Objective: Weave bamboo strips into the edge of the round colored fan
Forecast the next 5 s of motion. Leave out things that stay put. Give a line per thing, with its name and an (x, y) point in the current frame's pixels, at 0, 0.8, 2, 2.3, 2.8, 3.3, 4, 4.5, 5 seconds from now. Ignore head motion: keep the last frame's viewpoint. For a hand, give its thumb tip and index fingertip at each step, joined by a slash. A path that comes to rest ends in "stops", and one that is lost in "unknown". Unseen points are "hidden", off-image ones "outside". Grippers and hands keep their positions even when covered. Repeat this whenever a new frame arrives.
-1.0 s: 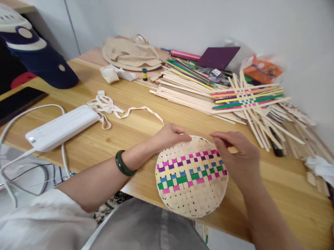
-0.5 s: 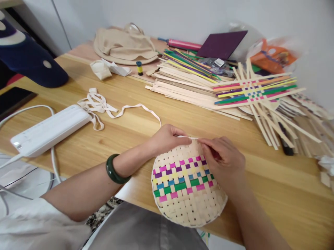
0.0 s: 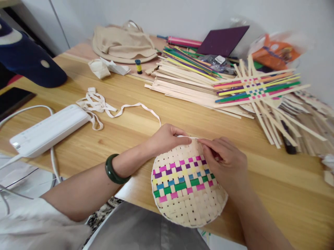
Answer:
round woven bamboo fan: (189, 183) (186, 189) (189, 182) (189, 182) (192, 187) (195, 196) (192, 199) (194, 199) (195, 206)
sewing needle with thread: (198, 140) (198, 145) (200, 144) (200, 145) (201, 142) (269, 129) (202, 149) (243, 141) hidden
left hand: (192, 141)/(190, 145) (191, 145)/(189, 151) (192, 140)/(188, 148) (192, 140)/(190, 147) (197, 145)/(195, 151) (197, 147)/(195, 151) (202, 158)/(195, 165) (201, 154)/(196, 159) (202, 155)/(195, 159)
right hand: (204, 146)/(198, 142) (206, 150)/(199, 154) (204, 148)/(204, 150) (204, 148)/(205, 151) (205, 146)/(204, 144) (281, 128)/(276, 123) (204, 150)/(208, 158) (256, 130)/(262, 133) (277, 126)/(261, 126)

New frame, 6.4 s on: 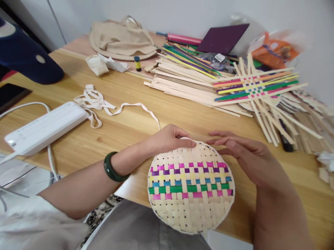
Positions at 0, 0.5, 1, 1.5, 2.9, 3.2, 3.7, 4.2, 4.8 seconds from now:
round woven bamboo fan: (191, 186) (193, 185) (193, 188) (192, 187) (192, 189) (194, 190) stops
left hand: (198, 145)/(193, 150) (199, 141)/(194, 148) (198, 143)/(193, 149) (200, 144)/(194, 151) (200, 146)/(193, 153) (198, 140)/(189, 151) (194, 137)/(199, 140) (196, 143)/(200, 141) (193, 142)/(196, 146)
right hand: (225, 142)/(217, 144) (217, 142)/(210, 141) (231, 132)/(227, 127) (214, 140)/(209, 140) (203, 147)/(203, 152) (202, 151)/(204, 157) (202, 152)/(202, 158) stops

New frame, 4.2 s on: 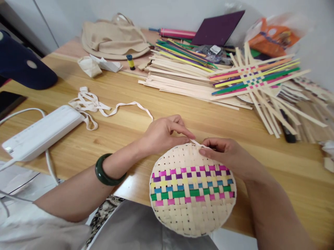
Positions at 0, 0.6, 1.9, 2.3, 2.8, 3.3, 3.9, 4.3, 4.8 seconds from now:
round woven bamboo fan: (193, 190) (192, 189) (193, 188) (194, 190) (194, 191) (195, 193) (189, 194) (188, 194) (190, 220)
long cream edging ribbon: (127, 103) (128, 104) (128, 104) (128, 105) (126, 106) (127, 107) (122, 109) (120, 109) (114, 122)
left hand: (192, 140)/(197, 137) (190, 139)/(193, 143) (195, 138)/(187, 146) (194, 141)/(186, 146) (194, 141)/(190, 145) (195, 142)/(192, 142) (194, 144)/(189, 143) (193, 146)/(188, 144) (199, 171)/(193, 166)
right hand: (199, 150)/(201, 155) (198, 149)/(200, 155) (201, 148)/(203, 154) (201, 149)/(204, 154) (201, 150)/(203, 154) (201, 149)/(203, 153) (198, 150)/(200, 153) (195, 150)/(198, 153) (200, 177)/(205, 176)

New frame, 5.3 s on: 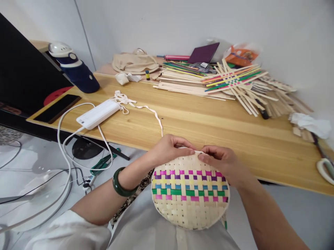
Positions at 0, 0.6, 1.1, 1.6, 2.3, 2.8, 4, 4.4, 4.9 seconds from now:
left hand: (196, 151)/(196, 152) (193, 147)/(189, 151) (191, 143)/(190, 144) (188, 144)/(191, 143) (191, 147)/(187, 151) (187, 140)/(190, 147) (192, 146)/(190, 153) (193, 148)/(191, 152) (195, 149)/(191, 153)
right hand: (198, 154)/(200, 159) (192, 151)/(195, 156) (193, 151)/(196, 158) (192, 152)/(196, 159) (192, 152)/(195, 159) (192, 153)/(197, 160) (192, 152)/(195, 158) (193, 152)/(196, 158) (195, 151)/(197, 158)

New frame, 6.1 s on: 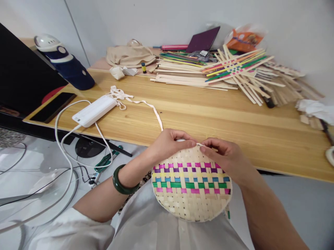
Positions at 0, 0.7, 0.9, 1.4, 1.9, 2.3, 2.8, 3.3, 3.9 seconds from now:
right hand: (200, 147)/(200, 152) (198, 149)/(197, 150) (198, 149)/(197, 151) (197, 148)/(197, 152) (207, 138)/(201, 137) (202, 142)/(199, 144) (204, 143)/(202, 148) (204, 143)/(202, 147) (201, 149)/(199, 153)

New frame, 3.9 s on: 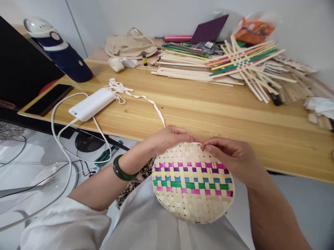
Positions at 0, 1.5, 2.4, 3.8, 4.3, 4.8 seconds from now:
left hand: (195, 140)/(198, 143) (195, 142)/(197, 143) (195, 144)/(195, 145) (197, 145)/(197, 145) (197, 146)/(198, 146) (197, 147)/(198, 147)
right hand: (204, 147)/(201, 151) (204, 147)/(201, 151) (205, 140)/(201, 140) (206, 147)/(200, 148) (207, 145)/(201, 149) (204, 147)/(199, 152)

